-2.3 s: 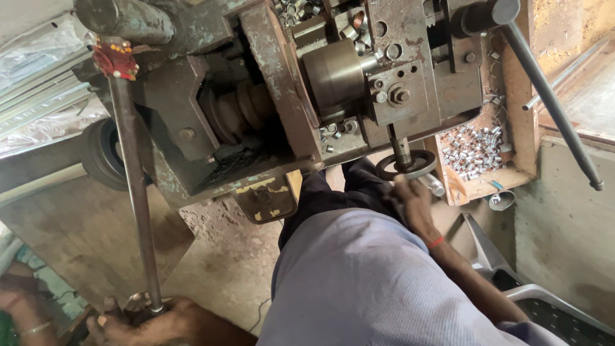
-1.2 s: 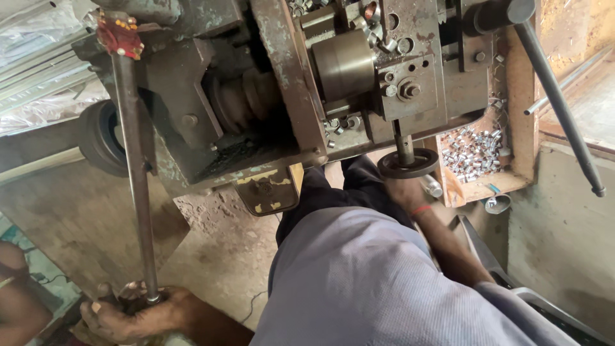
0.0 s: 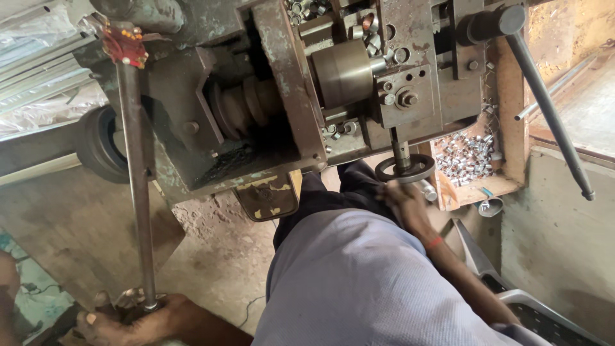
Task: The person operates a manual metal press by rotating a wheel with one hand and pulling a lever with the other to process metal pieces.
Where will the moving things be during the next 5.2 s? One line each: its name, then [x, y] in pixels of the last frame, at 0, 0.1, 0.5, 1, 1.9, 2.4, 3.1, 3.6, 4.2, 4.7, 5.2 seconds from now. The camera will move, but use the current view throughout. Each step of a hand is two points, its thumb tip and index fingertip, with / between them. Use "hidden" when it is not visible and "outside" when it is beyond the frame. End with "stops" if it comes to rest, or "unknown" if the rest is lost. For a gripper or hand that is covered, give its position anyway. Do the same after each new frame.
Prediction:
left hand: [124, 292]/[91, 313] [122, 296]/[92, 312] [125, 296]/[95, 312] [125, 291]/[91, 313] [122, 294]/[86, 314] [128, 290]/[90, 313] [132, 292]/[99, 311] [134, 290]/[96, 312] [116, 312]/[86, 311] [134, 291]/[93, 319] [117, 304]/[82, 314]
right hand: [392, 180]/[387, 192] [419, 172]/[403, 189] [452, 164]/[426, 189] [386, 176]/[385, 166] [410, 181]/[399, 177] [434, 169]/[412, 176] [442, 164]/[418, 187] [414, 186]/[410, 191] [402, 188]/[394, 186] [426, 170]/[408, 187] [452, 163]/[426, 188]

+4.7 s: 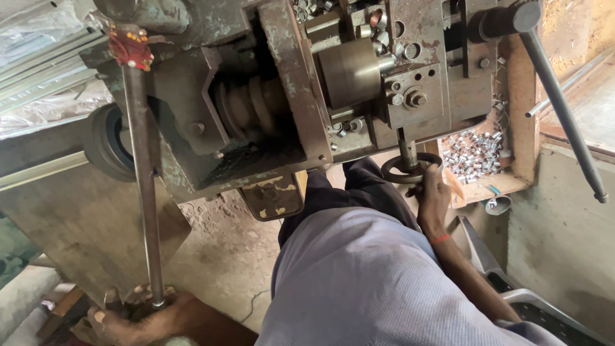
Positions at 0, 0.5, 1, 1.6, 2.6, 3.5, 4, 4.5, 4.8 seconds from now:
left hand: [138, 288]/[98, 315] [122, 300]/[87, 310] [131, 287]/[95, 309] [135, 291]/[101, 318] [133, 288]/[99, 310] [132, 287]/[97, 309] [104, 321]/[86, 319] [139, 290]/[99, 312] [129, 296]/[95, 311]
right hand: [433, 168]/[415, 185] [460, 161]/[432, 187] [380, 176]/[384, 173] [406, 174]/[402, 166] [456, 166]/[429, 192] [423, 171]/[421, 171] [406, 173]/[404, 169] [391, 177]/[392, 178] [440, 165]/[417, 180]

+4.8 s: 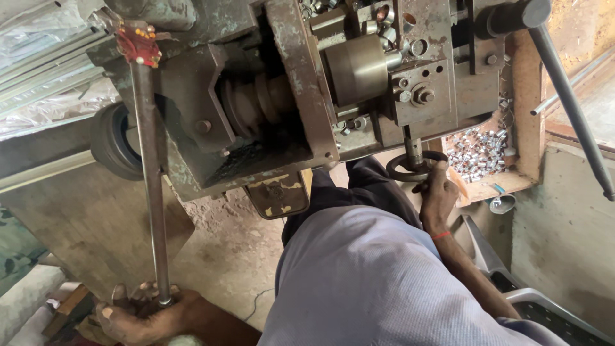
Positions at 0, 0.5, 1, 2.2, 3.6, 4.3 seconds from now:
left hand: [132, 293]/[98, 308] [147, 283]/[107, 308] [146, 287]/[99, 314] [140, 287]/[105, 313] [139, 286]/[107, 310] [126, 294]/[91, 314]
right hand: [443, 163]/[421, 178] [466, 158]/[439, 184] [399, 169]/[403, 162] [412, 178]/[404, 186] [404, 190]/[395, 189] [427, 165]/[424, 158]

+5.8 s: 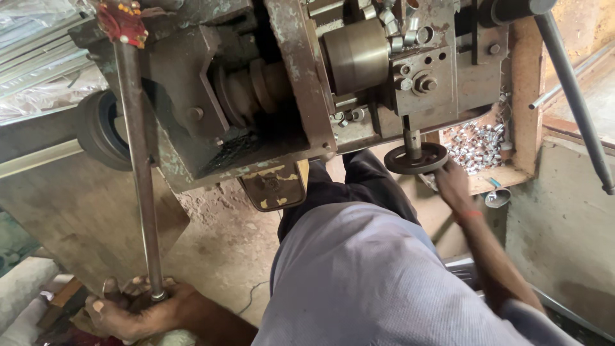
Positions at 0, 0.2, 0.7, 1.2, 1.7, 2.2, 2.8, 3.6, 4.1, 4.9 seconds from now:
left hand: [140, 277]/[99, 304] [133, 282]/[95, 309] [129, 286]/[91, 307] [129, 281]/[97, 306] [127, 282]/[95, 305] [129, 281]/[99, 302] [119, 289]/[86, 308] [117, 291]/[86, 312] [95, 312]/[98, 289] [138, 277]/[101, 306]
right hand: [431, 163]/[428, 169] [393, 185]/[396, 197] [405, 182]/[399, 181] [434, 163]/[413, 170] [468, 153]/[444, 179] [389, 165]/[394, 158] [413, 169]/[408, 160] [447, 158]/[420, 160] [468, 153]/[442, 180] [405, 185]/[397, 187]

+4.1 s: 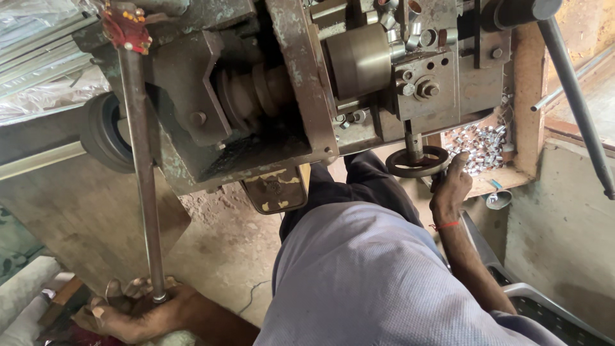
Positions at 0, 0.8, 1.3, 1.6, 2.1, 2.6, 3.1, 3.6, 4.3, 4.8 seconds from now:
left hand: [96, 315]/[99, 292] [138, 280]/[102, 309] [118, 300]/[90, 307] [136, 286]/[100, 313] [119, 295]/[89, 305] [108, 303]/[79, 309] [136, 281]/[96, 309] [138, 278]/[103, 311] [115, 289]/[78, 310] [135, 280]/[98, 308]
right hand: [468, 154]/[442, 180] [405, 185]/[397, 188] [390, 183]/[387, 192] [397, 167]/[397, 165] [463, 157]/[430, 168] [458, 154]/[436, 178] [430, 175]/[422, 179] [390, 174]/[384, 162] [448, 160]/[421, 167] [472, 152]/[447, 177]

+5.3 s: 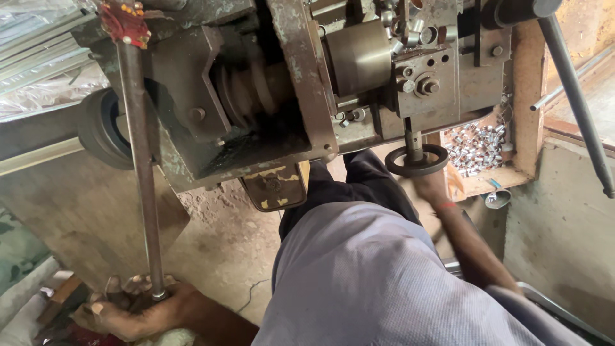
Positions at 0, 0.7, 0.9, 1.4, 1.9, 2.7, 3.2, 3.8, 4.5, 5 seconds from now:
left hand: [135, 280]/[101, 307] [144, 275]/[95, 306] [139, 280]/[95, 309] [131, 283]/[100, 307] [102, 317]/[96, 296] [99, 316]/[99, 290] [129, 281]/[94, 307] [129, 285]/[97, 310] [135, 283]/[107, 306] [97, 312]/[98, 291]
right hand: [406, 163]/[404, 167] [390, 179]/[387, 163] [430, 168]/[427, 159] [449, 157]/[422, 161] [468, 148]/[442, 177] [393, 176]/[390, 170] [425, 175]/[420, 168] [453, 156]/[424, 162] [444, 161]/[426, 182] [409, 183]/[405, 188]

